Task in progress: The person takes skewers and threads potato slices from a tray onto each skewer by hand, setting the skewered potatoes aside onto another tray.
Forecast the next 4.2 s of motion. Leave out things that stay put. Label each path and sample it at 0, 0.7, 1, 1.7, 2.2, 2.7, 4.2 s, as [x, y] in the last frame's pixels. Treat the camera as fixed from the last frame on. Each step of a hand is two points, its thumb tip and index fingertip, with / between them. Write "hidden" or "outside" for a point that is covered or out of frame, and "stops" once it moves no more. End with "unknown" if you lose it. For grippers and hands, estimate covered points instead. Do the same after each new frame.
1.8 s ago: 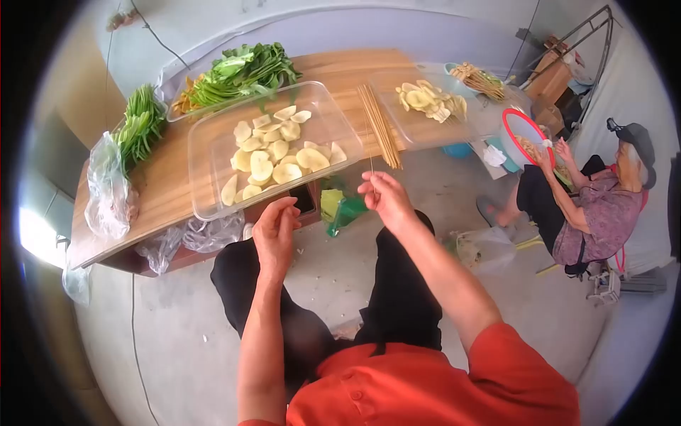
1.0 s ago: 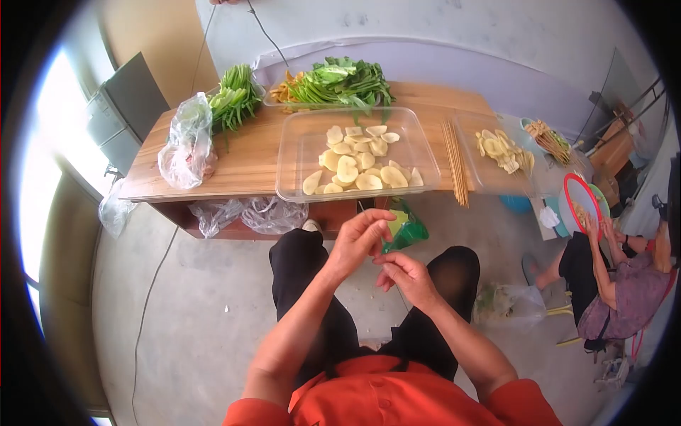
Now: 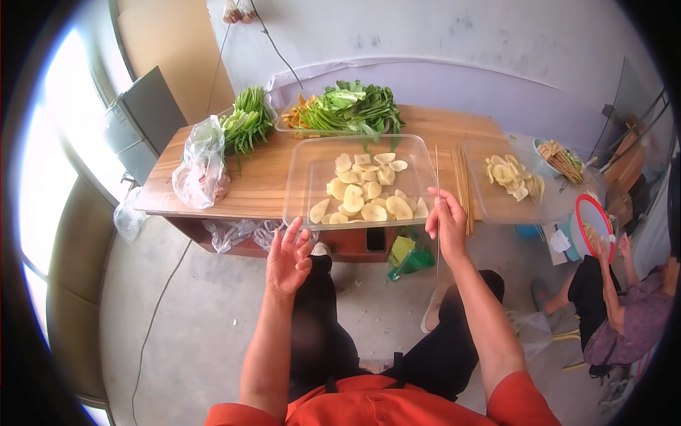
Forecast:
thin skewer: [437, 211] [457, 199] [464, 208] [458, 235] [459, 241] [459, 243] [430, 226]
left hand: [276, 230]/[299, 219] [301, 229]/[318, 220] [303, 232]/[320, 220] [305, 235]/[315, 222] [345, 220]/[356, 214] [351, 204]/[358, 199] [370, 204]/[369, 198]
right hand: [439, 199]/[429, 195] [459, 187]/[449, 178] [466, 198]/[454, 196] [465, 209]/[459, 202] [464, 207]/[455, 202] [463, 209]/[453, 203] [427, 208]/[416, 207]

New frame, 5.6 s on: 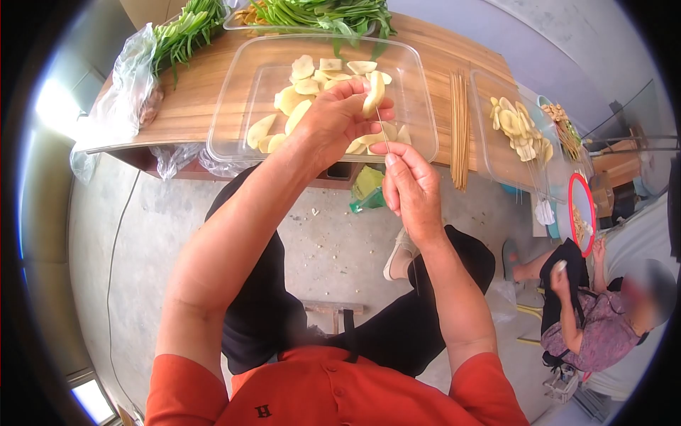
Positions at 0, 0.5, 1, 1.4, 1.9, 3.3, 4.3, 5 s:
notched potato slice: [373, 93] [385, 95] [380, 88] [383, 90] [384, 93] [381, 102] [389, 112] [389, 110]
left hand: [372, 93]/[380, 90] [370, 94]/[378, 93] [366, 86]/[374, 85] [370, 89]/[380, 89] [373, 93]/[385, 92] [363, 93]/[373, 99] [373, 104]/[381, 112] [374, 103]/[380, 111]

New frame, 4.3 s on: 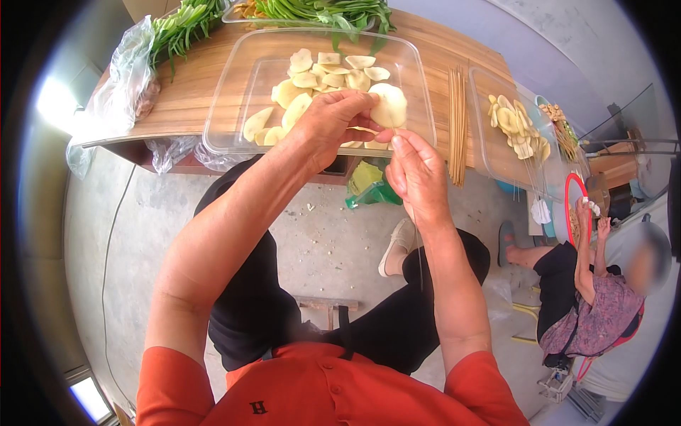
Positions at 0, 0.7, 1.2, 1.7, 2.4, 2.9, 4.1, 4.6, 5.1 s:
thin skewer: [408, 181] [407, 181] [418, 170] [412, 175] [403, 183] [377, 195] hidden hidden [379, 192]
notched potato slice: [387, 105] [387, 104] [411, 105] [402, 111] [391, 109] [349, 123] hidden hidden [352, 124]
oval potato slice: hidden hidden [299, 114] [303, 109] [295, 98] [326, 74] stops
left hand: [372, 97]/[379, 105] [373, 96]/[379, 104] [300, 50]/[303, 57] [302, 117]/[296, 97] [297, 104]/[292, 86] [313, 73]/[313, 75] [311, 65]/[310, 71] [315, 74]/[311, 72] [318, 78]/[314, 74]
right hand: [400, 137]/[381, 140] [399, 137]/[380, 140] [418, 134]/[399, 137] [409, 140]/[391, 143] [397, 147]/[378, 138] [364, 158]/[342, 156] unknown

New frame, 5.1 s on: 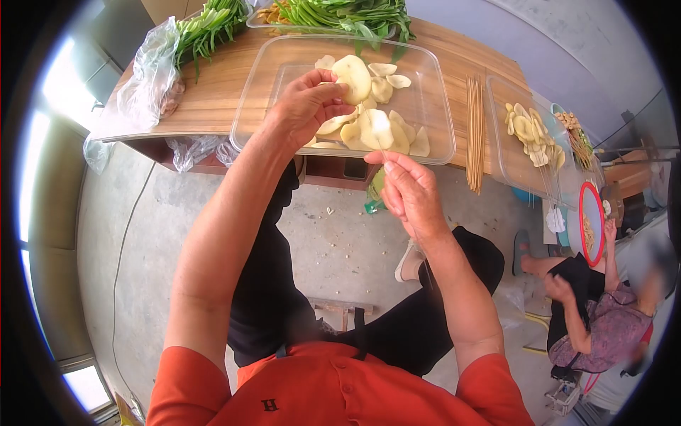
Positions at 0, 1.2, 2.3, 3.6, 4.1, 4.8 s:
thin skewer: [400, 195] [401, 176] [391, 179] stops
notched potato slice: [376, 129] [382, 113] [369, 121] [360, 115] [365, 117] [367, 118]
oval potato slice: [352, 79] [365, 73] [345, 78] [341, 75] [346, 77] [349, 77]
left hand: [344, 84]/[339, 81] [377, 105]/[378, 90] [334, 79]/[362, 76] [335, 79]/[355, 80] [340, 80]/[356, 79] [342, 81]/[362, 81]

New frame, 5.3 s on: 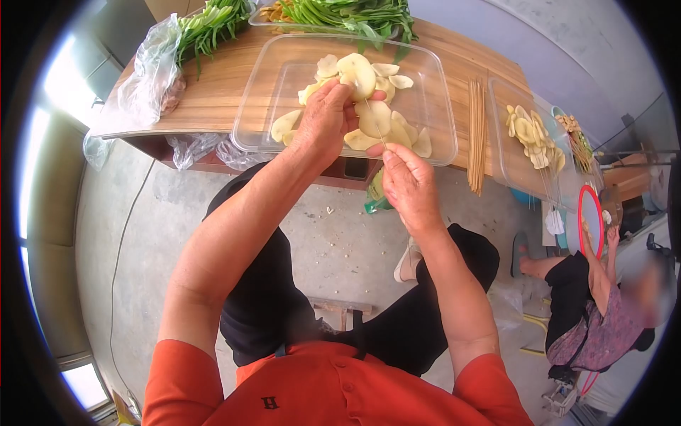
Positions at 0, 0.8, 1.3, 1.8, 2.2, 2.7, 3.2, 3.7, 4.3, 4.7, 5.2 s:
thin skewer: [396, 174] [390, 169] [391, 163] [386, 173] [389, 172] [377, 173] [390, 163] [383, 162] [375, 189] [377, 189] [365, 167]
notched potato slice: [373, 118] [365, 113] [373, 105] [364, 113] [368, 112] [348, 107] [371, 97] [364, 101] [395, 165] [397, 168] [372, 125]
oval potato slice: [356, 77] [342, 73] [361, 72] [348, 79] [350, 76] [328, 72] [358, 62] [350, 64] [424, 132] [419, 137] [381, 90]
left hand: [349, 87]/[368, 81] [333, 82]/[342, 85] [339, 85]/[350, 88] [332, 63]/[362, 63] [349, 74]/[360, 59] [327, 72]/[334, 52] [367, 92]/[379, 72] [351, 74]/[369, 74] [414, 129]/[421, 136] [415, 131]/[422, 141] [373, 81]/[398, 96]
right hand: [387, 153]/[370, 155] [384, 148]/[366, 155] [387, 140]/[367, 148] [381, 148]/[361, 155] [385, 146]/[362, 154] [368, 156]/[349, 161] [386, 149]/[367, 151] [381, 152]/[363, 156] [441, 133]/[446, 101] [429, 139]/[432, 119] [429, 132]/[453, 103]

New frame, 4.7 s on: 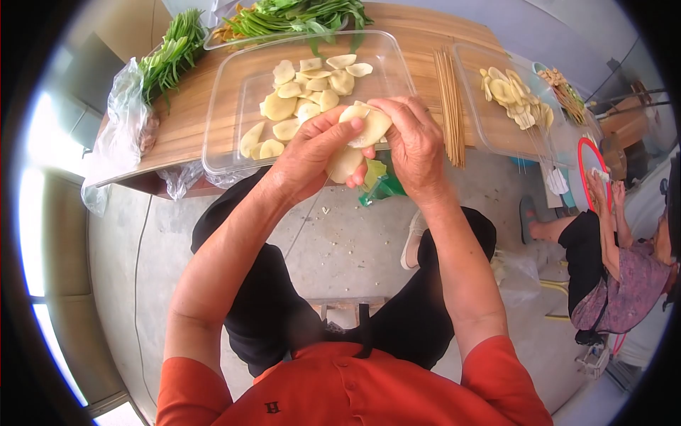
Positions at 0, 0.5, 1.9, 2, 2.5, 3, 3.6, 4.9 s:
thin skewer: [322, 190] [312, 168] [310, 165] [310, 165] [396, 134] [538, 131] [548, 147] hidden
notched potato slice: [345, 162] [318, 123] [274, 103] [276, 104] [364, 65] [519, 74] [526, 86] hidden
oval potato slice: [366, 124] [321, 86] [254, 77] [255, 77] [344, 38] [512, 60] [518, 72] hidden
left hand: [358, 119]/[371, 127] [308, 80]/[341, 86] [252, 71]/[273, 68] [252, 72]/[278, 68] [237, 76]/[266, 69] [252, 71]/[287, 64] [247, 70]/[286, 63] [249, 71]/[292, 67]
right hand: [383, 122]/[378, 102] [385, 115]/[402, 78] [320, 172]/[310, 179] [319, 172]/[309, 181] [405, 147]/[392, 152] [528, 110]/[519, 114] [519, 137]/[506, 125] [446, 143]/[445, 151]

